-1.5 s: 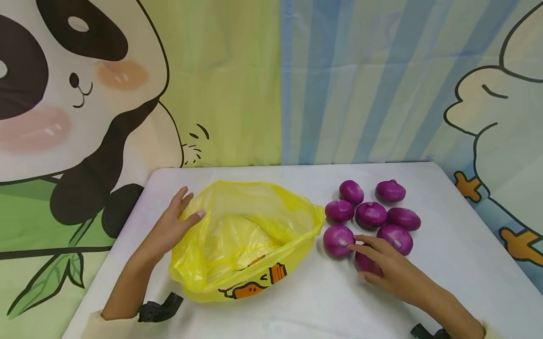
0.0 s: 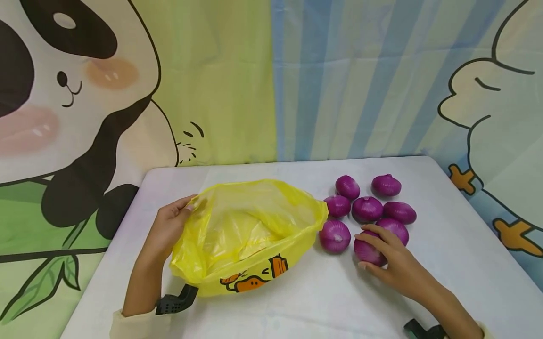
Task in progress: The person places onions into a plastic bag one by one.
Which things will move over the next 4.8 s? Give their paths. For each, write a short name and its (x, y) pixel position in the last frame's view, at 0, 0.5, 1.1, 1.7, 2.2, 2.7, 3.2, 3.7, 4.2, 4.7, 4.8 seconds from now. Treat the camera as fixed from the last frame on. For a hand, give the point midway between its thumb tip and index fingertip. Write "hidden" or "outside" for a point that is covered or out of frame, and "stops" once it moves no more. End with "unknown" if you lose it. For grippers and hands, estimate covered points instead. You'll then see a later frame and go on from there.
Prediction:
yellow plastic bag: (246, 235) (246, 237) (247, 238) (247, 239) (249, 245) (246, 250) stops
purple onion: (370, 249) (361, 223) (330, 189) (281, 168) (229, 184) (225, 221) (235, 232) (242, 233) (242, 231) (246, 231) (249, 231)
left hand: (192, 200) (193, 200) (192, 200) (194, 200) (204, 201) (200, 201) stops
right hand: (356, 254) (349, 228) (318, 197) (267, 173) (214, 189) (212, 228) (222, 239) (229, 237) (229, 234) stops

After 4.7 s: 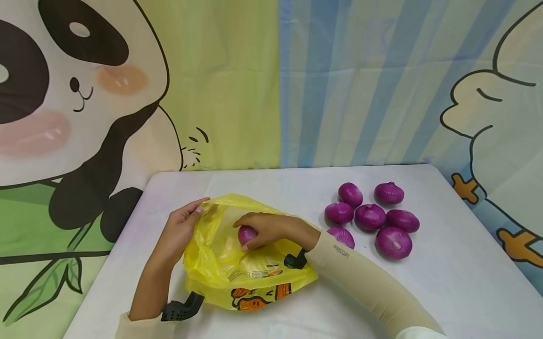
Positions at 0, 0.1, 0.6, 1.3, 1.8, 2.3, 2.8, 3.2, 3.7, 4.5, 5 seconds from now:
purple onion: (340, 240) (340, 240) (340, 240) (340, 240) (340, 240) (340, 240) (340, 240) (342, 246) (343, 246) (355, 226) (347, 217)
right hand: (235, 239) (235, 238) (237, 233) (255, 238) (295, 238) (331, 230) (334, 236) (326, 250) (328, 249) (342, 226) (331, 217)

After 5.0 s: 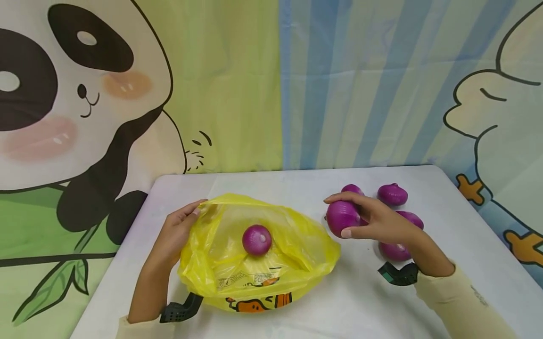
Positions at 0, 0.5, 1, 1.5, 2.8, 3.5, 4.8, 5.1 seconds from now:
purple onion: (343, 218) (330, 205) (293, 208) (269, 213) (255, 243) (258, 246) (257, 272) (257, 272)
right hand: (332, 218) (319, 205) (283, 208) (256, 215) (243, 249) (245, 251) (258, 242) (276, 235)

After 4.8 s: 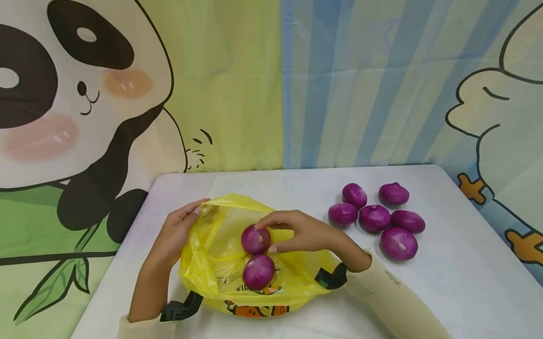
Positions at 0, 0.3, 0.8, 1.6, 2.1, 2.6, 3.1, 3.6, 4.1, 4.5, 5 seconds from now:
purple onion: (343, 214) (343, 214) (343, 214) (343, 214) (343, 215) (336, 218) (334, 220) (332, 221) (330, 210) (322, 201) (306, 198)
right hand: (260, 241) (278, 234) (302, 218) (333, 209) (334, 210) (327, 218) (325, 220) (323, 219) (320, 208) (313, 200) (296, 197)

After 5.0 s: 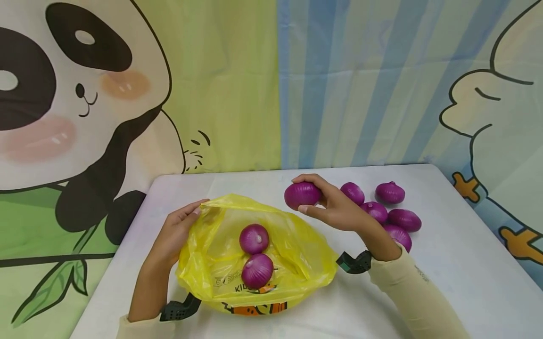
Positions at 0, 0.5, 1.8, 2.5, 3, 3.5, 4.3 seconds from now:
purple onion: (303, 196) (273, 205) (258, 237) (272, 244) (273, 244) stops
right hand: (294, 197) (265, 208) (249, 243) (251, 248) (252, 247) (259, 244) (302, 220)

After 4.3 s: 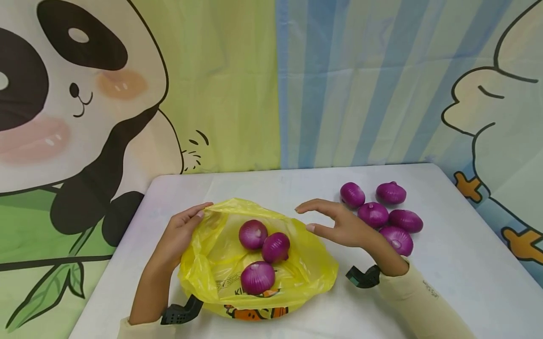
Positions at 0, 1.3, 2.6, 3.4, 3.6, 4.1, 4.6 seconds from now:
purple onion: (396, 242) (394, 242) (378, 236) (343, 225) (329, 223) (290, 222) (249, 234)
right hand: (302, 222) (392, 228) (368, 235) (334, 228) (321, 226) (281, 223) (237, 238)

